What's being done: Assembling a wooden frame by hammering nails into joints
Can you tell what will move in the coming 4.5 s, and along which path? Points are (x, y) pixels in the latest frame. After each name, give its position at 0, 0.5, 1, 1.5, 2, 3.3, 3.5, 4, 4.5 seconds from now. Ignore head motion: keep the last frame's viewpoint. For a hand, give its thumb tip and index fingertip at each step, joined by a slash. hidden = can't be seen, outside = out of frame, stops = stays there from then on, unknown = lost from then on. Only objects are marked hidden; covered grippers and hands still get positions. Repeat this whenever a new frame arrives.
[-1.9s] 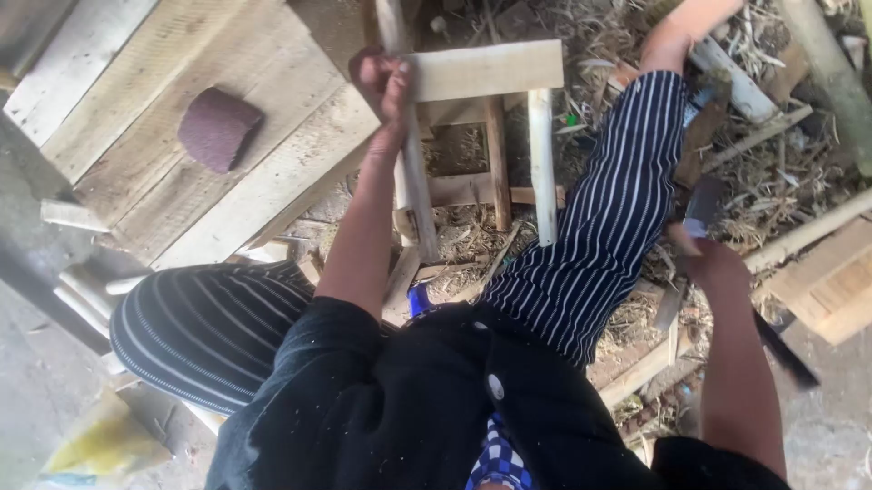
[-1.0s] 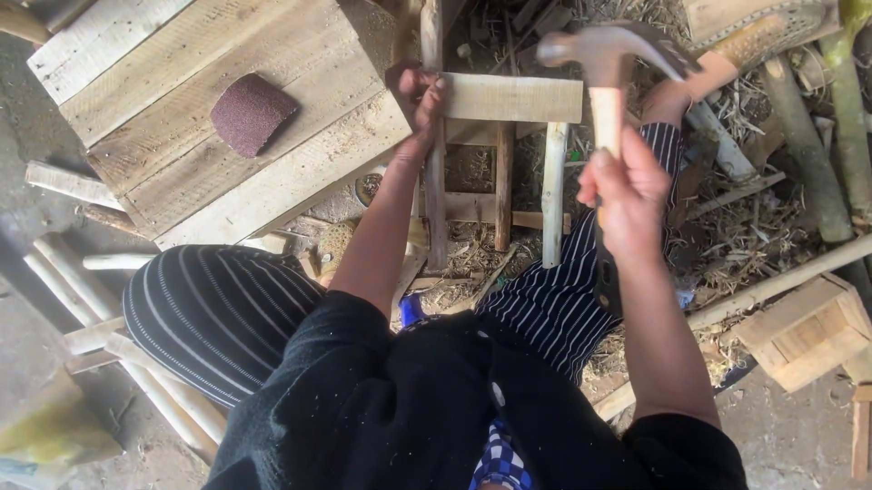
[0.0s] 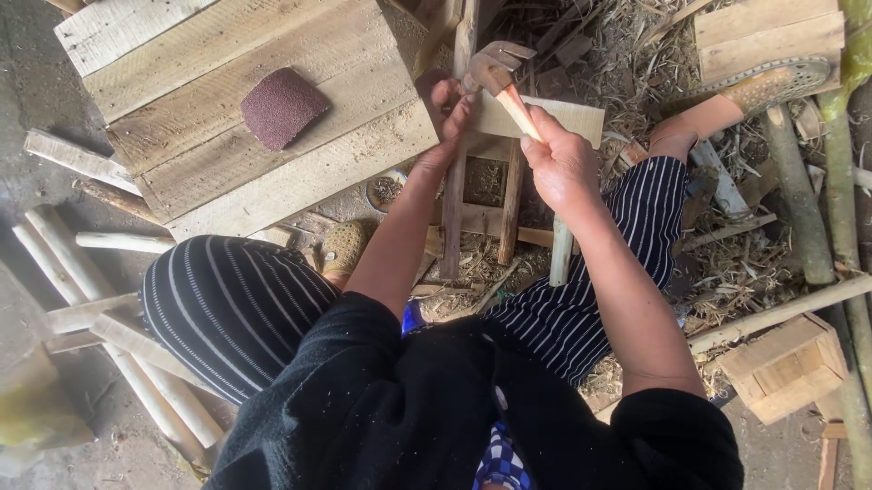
claw hammer with wooden handle and black grip: (531, 128) (539, 120) (525, 137) (716, 223) (644, 324) hidden hidden hidden hidden
left hand: (469, 93)/(463, 102) (467, 99)/(465, 105) (469, 101)/(468, 104) (477, 94)/(440, 45) (468, 92)/(462, 101) (464, 117)/(489, 103) (471, 129)/(467, 76) (508, 186)/(455, 141) (739, 437)/(718, 413)
right hand: (526, 141)/(534, 110) (532, 133)/(537, 103) (524, 152)/(530, 116) (719, 206)/(745, 171) (635, 322)/(652, 315) (671, 243)/(683, 230) (645, 230)/(660, 210) (628, 207)/(670, 196) (632, 210)/(670, 194)

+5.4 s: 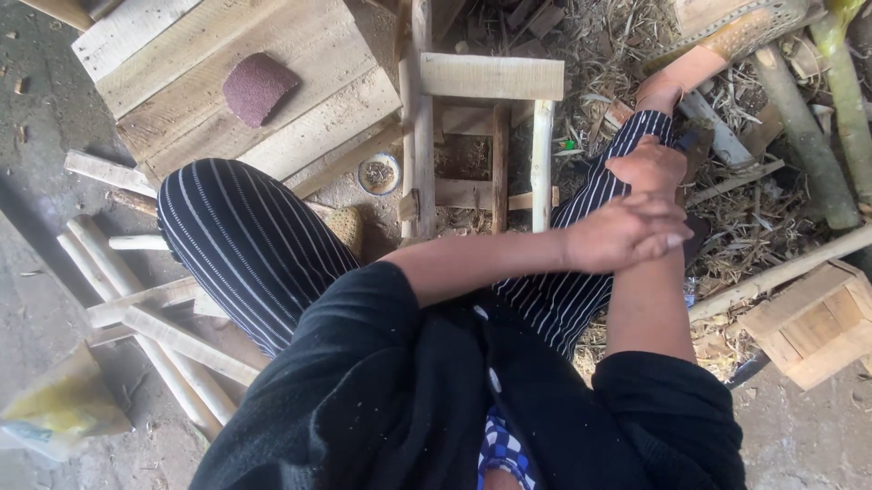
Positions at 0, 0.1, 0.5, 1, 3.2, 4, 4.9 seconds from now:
left hand: (675, 244)/(683, 236) (681, 290)/(686, 273) (686, 406)/(697, 398) (678, 395)/(677, 394) (434, 77)/(412, 40) (429, 76)/(413, 41) (424, 75)/(422, 44)
right hand: (609, 166)/(653, 148) (611, 165)/(656, 146) (608, 163)/(653, 148) (609, 163)/(652, 146) (473, 79)/(471, 49) (451, 106)/(432, 61) (530, 101)/(556, 48)

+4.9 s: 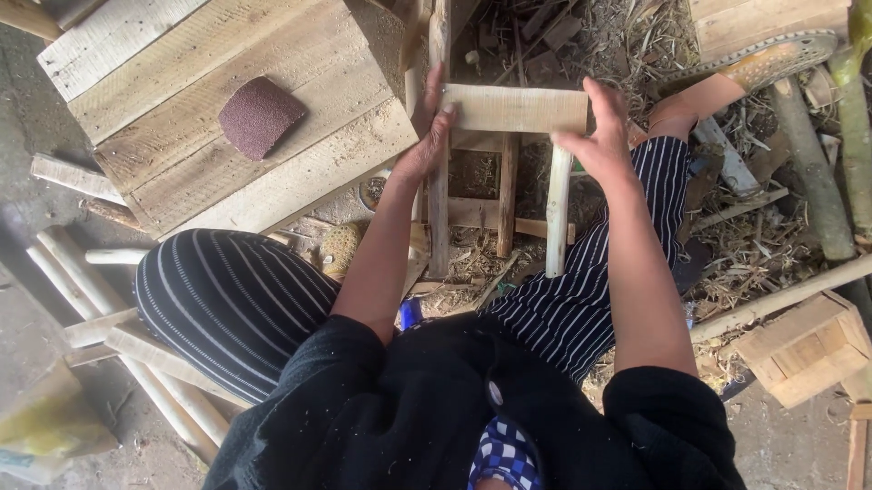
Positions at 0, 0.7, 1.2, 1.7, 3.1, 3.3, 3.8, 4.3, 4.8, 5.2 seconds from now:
left hand: (445, 104)/(442, 65) (444, 104)/(443, 67) (450, 108)/(446, 74) (448, 109)/(447, 79) (451, 112)/(446, 81) (451, 113)/(448, 84) (448, 109)/(448, 90) (442, 102)/(443, 95) (442, 101)/(442, 96) (411, 91)/(425, 82)
right hand: (555, 131)/(586, 77) (554, 146)/(577, 91) (551, 145)/(574, 93) (550, 144)/(575, 89) (551, 143)/(575, 88) (551, 144)/(574, 88) (551, 143)/(575, 88) (553, 145)/(579, 88) (554, 147)/(579, 90) (621, 138)/(657, 87)

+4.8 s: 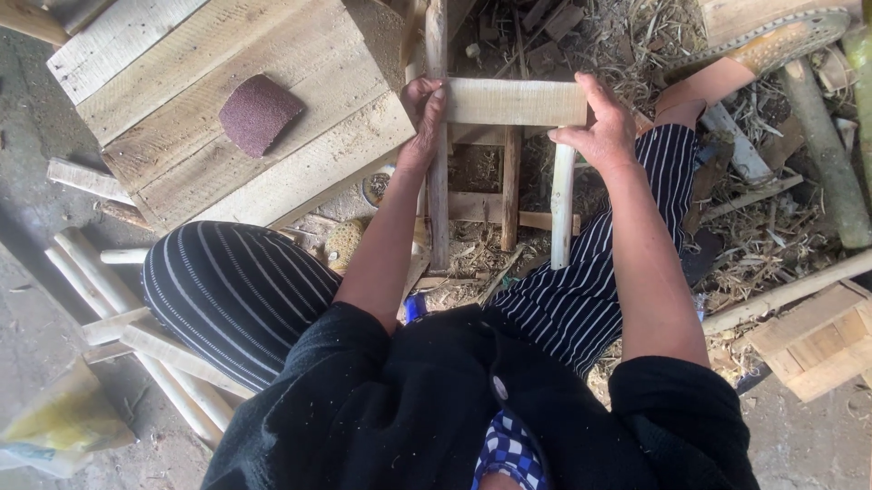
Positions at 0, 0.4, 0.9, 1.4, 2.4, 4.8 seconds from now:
claw hammer with wooden handle and black grip: hidden hidden hidden hidden (713, 249) (509, 114)
left hand: (438, 92)/(438, 86) (408, 83)/(422, 74) (446, 97)/(441, 94) (445, 94)/(448, 90) (444, 96)/(446, 93) (414, 79)/(422, 73)
right hand: (554, 136)/(578, 76) (621, 123)/(658, 70) (674, 281)/(684, 279) (621, 290)/(619, 290) (720, 228)/(709, 218) (499, 118)/(498, 122)

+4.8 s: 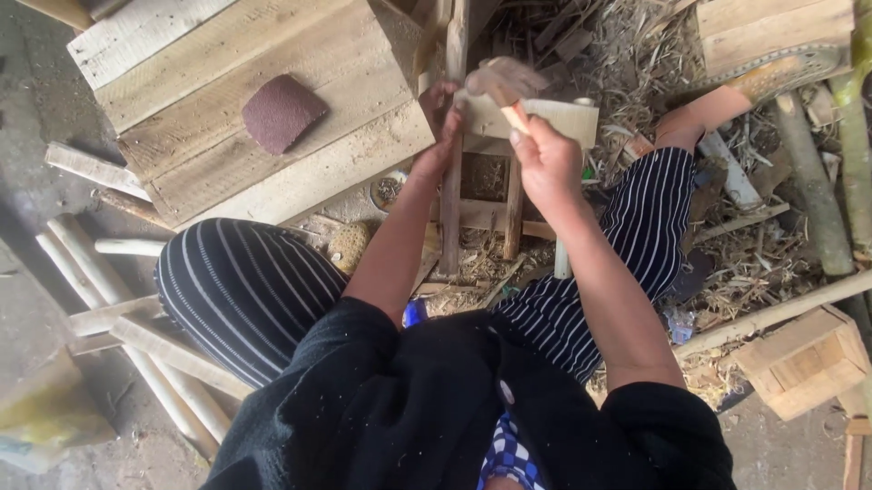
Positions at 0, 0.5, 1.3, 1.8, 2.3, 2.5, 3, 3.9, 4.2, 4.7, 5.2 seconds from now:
claw hammer with wooden handle and black grip: (525, 129) (542, 153) (511, 134) (526, 149) (520, 145) (540, 166) (538, 143) (512, 136) (514, 134) (541, 140) (682, 262)
left hand: (429, 89)/(439, 84) (456, 100)/(465, 88) (434, 144)/(462, 118) (440, 136)/(459, 118) (421, 128)/(461, 118) (423, 139)/(459, 123) (440, 134)/(458, 119) (424, 121)/(454, 111) (436, 139)/(457, 117) (441, 152)/(462, 118) (444, 130)/(454, 111)
right hand: (515, 132)/(513, 135) (541, 161)/(538, 177) (510, 139)/(504, 132) (522, 155)/(517, 141) (518, 152)/(506, 150) (536, 167)/(524, 178) (528, 152)/(517, 168) (509, 145)/(504, 129) (513, 143)/(509, 131) (538, 146)/(529, 133) (677, 231)/(675, 227)

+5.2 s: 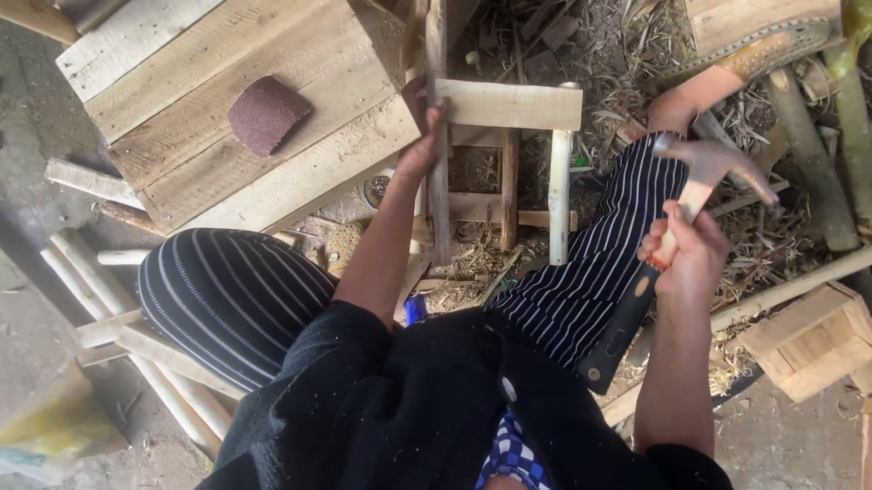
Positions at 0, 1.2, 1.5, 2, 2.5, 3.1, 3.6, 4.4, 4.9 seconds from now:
claw hammer with wooden handle and black grip: (673, 238) (607, 152) (602, 149) (597, 149) (629, 144) (501, 105) (493, 112) (483, 122) (473, 120)
left hand: (432, 121)/(439, 101) (459, 119)/(446, 67) (461, 109)/(438, 64) (457, 111)/(431, 68) (464, 108)/(426, 59) (438, 101)/(472, 76) (437, 93)/(491, 111) (466, 96)/(464, 111) (464, 88)/(467, 111)
right hand: (666, 207)/(664, 203) (591, 128)/(593, 124) (588, 124)/(587, 120) (589, 123)/(588, 119) (638, 98)/(625, 105) (494, 109)/(488, 97) (488, 118)/(479, 103) (481, 125)/(476, 106) (473, 125)/(471, 109)

